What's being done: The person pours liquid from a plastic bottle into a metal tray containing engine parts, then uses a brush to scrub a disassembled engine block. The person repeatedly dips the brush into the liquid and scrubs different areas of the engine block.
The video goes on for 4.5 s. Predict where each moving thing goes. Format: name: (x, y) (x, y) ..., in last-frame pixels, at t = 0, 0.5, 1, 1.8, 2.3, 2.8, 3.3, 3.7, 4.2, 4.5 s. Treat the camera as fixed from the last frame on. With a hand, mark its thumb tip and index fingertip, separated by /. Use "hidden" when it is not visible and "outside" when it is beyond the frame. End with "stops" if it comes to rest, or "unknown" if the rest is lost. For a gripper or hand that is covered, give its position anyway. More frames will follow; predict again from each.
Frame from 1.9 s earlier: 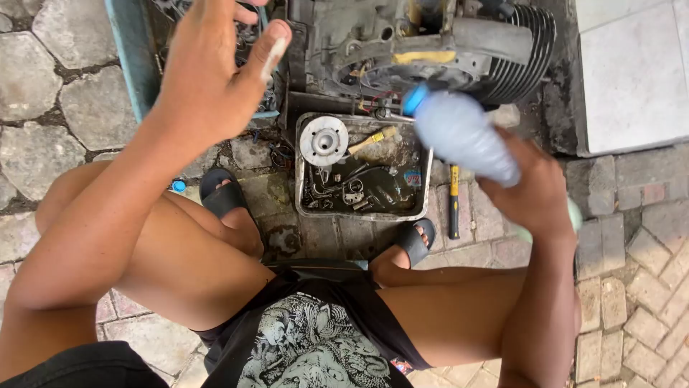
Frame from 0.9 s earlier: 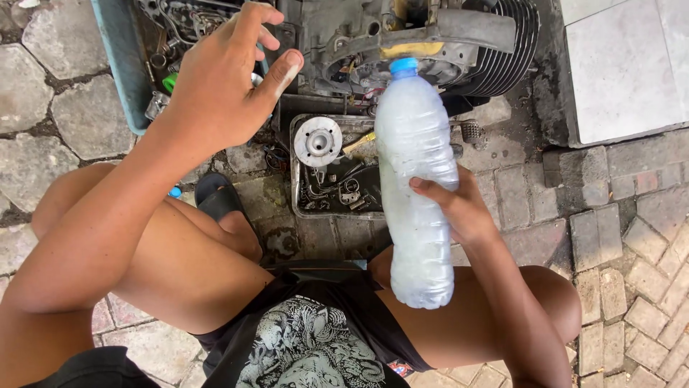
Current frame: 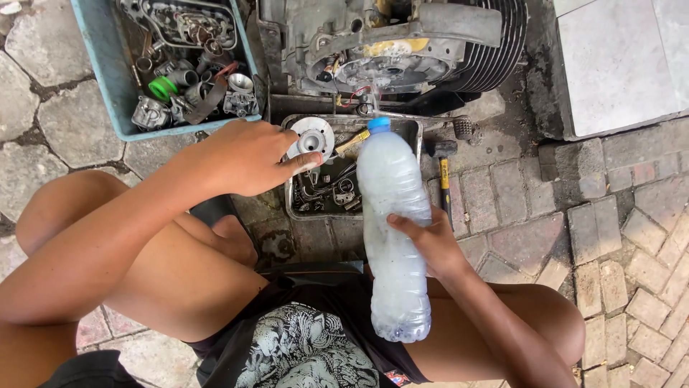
plastic bottle with blue cap: (394, 228) (427, 225) (415, 239) (384, 258) (375, 228) (373, 224) (351, 241) (285, 194) (256, 186) (251, 195)
left hand: (316, 158)/(287, 152) (316, 157)/(291, 132) (323, 144)/(299, 119) (324, 127)/(294, 103) (249, 64)/(220, 68) (228, 56)/(209, 46) (228, 53)/(208, 44) outside outside/(114, 48) (132, 0)/(140, 24)
right hand: (383, 219)/(389, 212) (415, 214)/(423, 213) (407, 227)/(414, 226) (379, 243)/(382, 241) (372, 219)/(375, 211) (370, 215)/(372, 208) (351, 228)/(350, 218) (290, 185)/(298, 178) (259, 174)/(264, 162) (255, 186)/(264, 181)

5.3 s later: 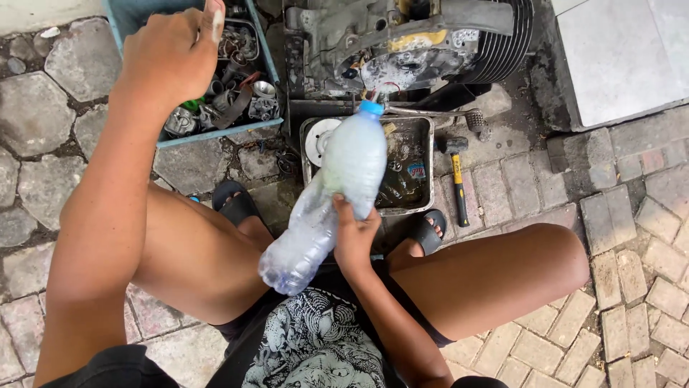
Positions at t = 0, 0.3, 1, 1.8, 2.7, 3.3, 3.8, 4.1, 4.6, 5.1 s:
plastic bottle with blue cap: (332, 198) (368, 198) (397, 202) (400, 195) (324, 161) (485, 148) (568, 124) (507, 96) (501, 89) (501, 89)
left hand: (218, 11)/(200, 59) (230, 16)/(210, 62) (250, 22)/(226, 63) (262, 21)/(244, 52) (257, 3)/(229, 51) (266, 18)/(253, 44) (280, 15)/(268, 31) (271, 21)/(253, 44) (304, 85)/(279, 65) (319, 111)/(298, 77)
right hand: (337, 197)/(347, 190) (371, 200)/(392, 203) (389, 199)/(394, 193) (381, 161)/(382, 165) (314, 143)/(314, 143) (418, 171)/(421, 192) (541, 134)/(552, 136) (485, 111)/(489, 113) (481, 131)/(495, 129) (367, 154)/(359, 144)

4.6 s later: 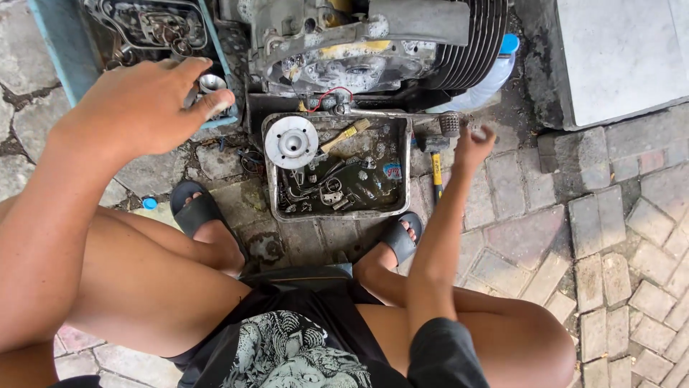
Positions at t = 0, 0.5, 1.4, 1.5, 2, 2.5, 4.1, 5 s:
yellow-handled paintbrush: (346, 135) (352, 128) (370, 109) (365, 113) (325, 118) (322, 122) (357, 120) (307, 126)
left hand: (226, 94)/(202, 65) (244, 128)/(224, 82) (224, 119)/(205, 76) (230, 119)/(208, 77) (244, 123)/(231, 71) (294, 56)/(302, 21) (292, 49)/(299, 3) (302, 72)/(301, 21)
right hand: (464, 128)/(480, 126) (341, 150)/(333, 139) (374, 110)/(368, 97) (368, 113)/(362, 109) (338, 134)/(326, 124) (336, 132)/(322, 113) (358, 129)/(365, 114) (317, 126)/(310, 121)

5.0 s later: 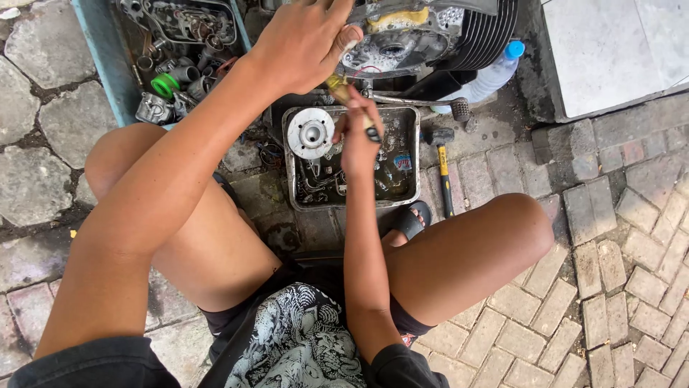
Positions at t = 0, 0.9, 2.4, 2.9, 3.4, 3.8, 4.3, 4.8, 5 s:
yellow-handled paintbrush: (349, 100) (364, 87) (393, 88) (366, 88) (359, 88) (365, 93) (374, 86) (360, 85) (399, 86)
left hand: (363, 38)/(356, 1) (362, 27)/outside (308, 19)/(296, 29) outside/(338, 1) outside outside/(384, 7) (390, 18)/outside stops
right hand: (356, 102)/(348, 98) (368, 108)/(365, 105) (384, 114)/(391, 93) (364, 119)/(370, 96) (361, 119)/(363, 94) (367, 119)/(358, 116) (375, 109)/(378, 91) (364, 113)/(365, 92) (391, 109)/(403, 94)

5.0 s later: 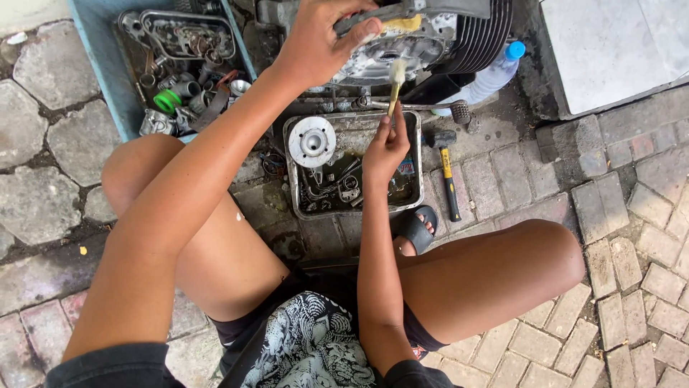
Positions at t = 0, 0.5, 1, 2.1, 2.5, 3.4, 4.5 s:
yellow-handled paintbrush: (394, 95) (364, 101) (391, 75) (415, 86) (381, 91) (346, 89) (428, 91)
left hand: (376, 32)/(379, 6) (379, 28)/(379, 15) (377, 25)/(378, 10) (375, 32)/(371, 13) (376, 29)/(375, 12) (364, 32)/(365, 32) (363, 22)/(373, 20)
right hand: (387, 119)/(398, 102) (363, 123)/(365, 106) (385, 106)/(400, 83) (403, 111)/(416, 91) (378, 111)/(384, 91) (352, 113)/(355, 89) (409, 120)/(415, 106)

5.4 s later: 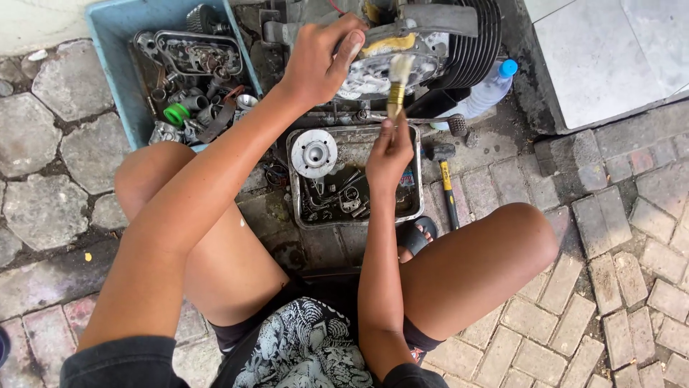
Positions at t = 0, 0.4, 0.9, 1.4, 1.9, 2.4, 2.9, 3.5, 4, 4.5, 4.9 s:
yellow-handled paintbrush: (395, 97) (388, 103) (408, 97) (406, 98) (404, 90) (467, 71) (502, 40) (444, 60) (442, 57) (473, 58) (451, 70)
right hand: (387, 121)/(398, 104) (387, 129)/(400, 108) (401, 126)/(424, 102) (403, 123)/(417, 96) (396, 113)/(414, 86) (475, 95)/(479, 68) (502, 67)/(504, 53) (449, 83)/(431, 79) (444, 85)/(425, 81) (479, 77)/(466, 87) (463, 99)/(451, 109)

